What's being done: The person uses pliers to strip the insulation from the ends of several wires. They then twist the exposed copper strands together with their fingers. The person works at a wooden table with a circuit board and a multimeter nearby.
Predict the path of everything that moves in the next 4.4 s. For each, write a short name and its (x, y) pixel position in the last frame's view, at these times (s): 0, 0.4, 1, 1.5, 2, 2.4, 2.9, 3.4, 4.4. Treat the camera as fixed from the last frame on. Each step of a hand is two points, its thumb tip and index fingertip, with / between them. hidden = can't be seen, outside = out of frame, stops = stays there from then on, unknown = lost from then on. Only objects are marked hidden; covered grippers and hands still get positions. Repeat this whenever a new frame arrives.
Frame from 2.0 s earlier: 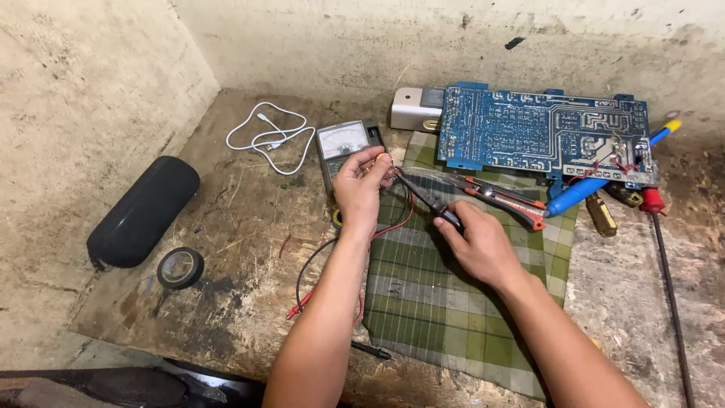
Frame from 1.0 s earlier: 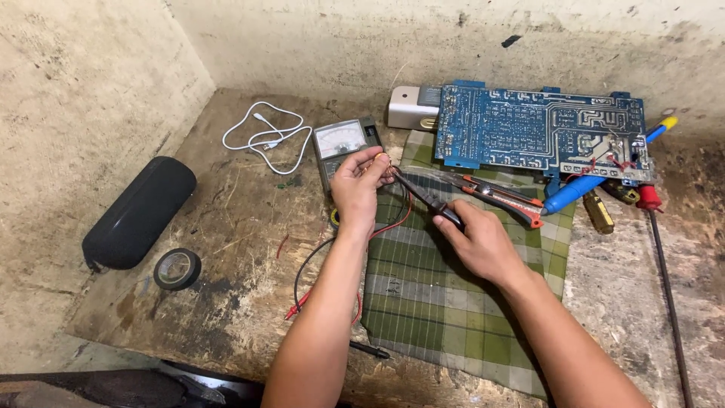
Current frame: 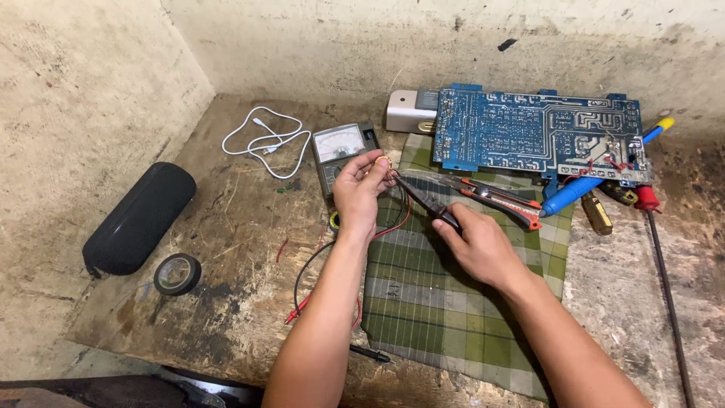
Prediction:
right hand: (437, 227)/(444, 226) (418, 233)/(431, 236) (431, 224)/(427, 234) (431, 215)/(432, 233) (437, 217)/(438, 235) (441, 216)/(441, 234) (436, 214)/(438, 232) (429, 222)/(429, 235) (427, 227)/(427, 236)

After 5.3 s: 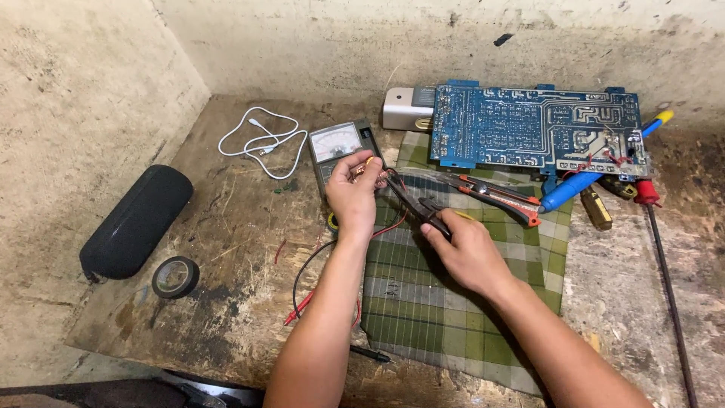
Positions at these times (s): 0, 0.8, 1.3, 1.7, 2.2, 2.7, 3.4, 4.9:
right hand: (428, 228)/(435, 233) (425, 233)/(435, 235) (426, 234)/(437, 236) (423, 234)/(434, 238) (417, 232)/(430, 237) (420, 226)/(420, 240) (427, 219)/(425, 240) (427, 216)/(431, 232)

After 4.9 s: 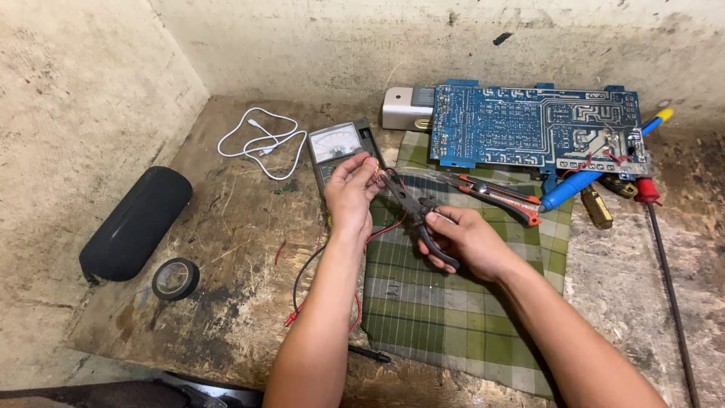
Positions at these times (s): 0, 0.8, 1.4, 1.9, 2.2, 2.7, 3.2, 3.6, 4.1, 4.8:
dark-handled long-nose pliers: (418, 213) (417, 214) (438, 199) (458, 214) stops
small yellow coil with copper wire leads: (377, 173) (378, 174) (375, 176) (379, 164) (379, 164) (400, 169) (401, 183) (405, 183) (407, 189) (415, 194)
orange and black utility knife: (496, 196) (496, 196) (496, 196) (496, 196) (496, 196) (496, 196) (496, 196) (481, 189) (482, 185) (465, 192)
left hand: (372, 159)/(366, 155) (371, 158)/(363, 154) (370, 160)/(363, 155) (384, 167)/(383, 154) (384, 164)/(379, 155) (396, 169)/(393, 163) (399, 181)/(400, 174) (403, 184)/(399, 175) (407, 186)/(409, 180) (414, 190)/(415, 184)
right hand: (426, 215)/(430, 232) (422, 225)/(423, 239) (436, 217)/(442, 219) (475, 263)/(470, 261) unknown

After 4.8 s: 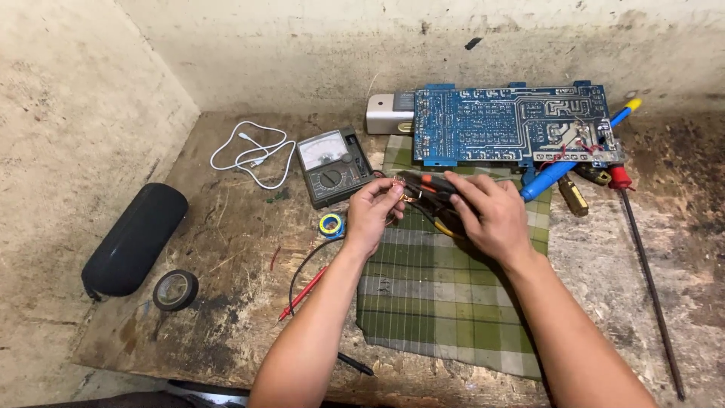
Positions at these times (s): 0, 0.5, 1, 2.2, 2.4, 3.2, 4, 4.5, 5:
left hand: (400, 189)/(402, 183) (404, 193)/(403, 186) (405, 195)/(405, 188) (405, 194)/(403, 185) (404, 193)/(400, 185) (400, 193)/(389, 186) stops
right hand: (454, 197)/(446, 176) (458, 198)/(452, 178) (459, 199)/(452, 182) (459, 199)/(453, 183) (458, 199)/(454, 183) (452, 203)/(447, 188) (450, 202)/(447, 188) (451, 204)/(444, 191) (459, 200)/(453, 183)

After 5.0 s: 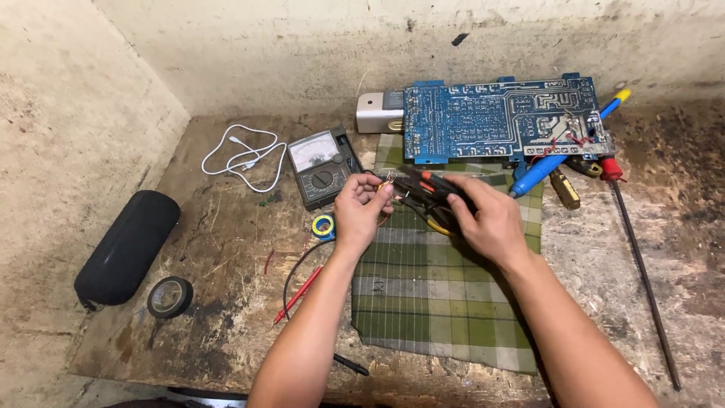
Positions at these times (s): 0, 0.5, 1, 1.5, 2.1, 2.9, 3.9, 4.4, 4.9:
dark-handled long-nose pliers: (433, 204) (433, 204) (433, 204) (431, 204) (421, 182) (396, 213) stops
small yellow coil with copper wire leads: (387, 187) (390, 189) (381, 199) (381, 195) (368, 190) stops
orange and black utility knife: (444, 187) (470, 176) (460, 187) (448, 201) stops
left hand: (389, 188)/(378, 184) (384, 183)/(380, 180) (379, 179)/(388, 176) (383, 183)/(379, 178) (368, 174)/(363, 170) (355, 171)/(351, 168) (360, 172)/(355, 169) stops
right hand: (451, 198)/(444, 180) (480, 188)/(478, 172) (472, 198)/(473, 183) (441, 222)/(452, 215) (444, 208)/(448, 210) (424, 224)/(419, 229) (425, 221)/(418, 229) (426, 218)/(419, 228) (426, 213)/(424, 226)

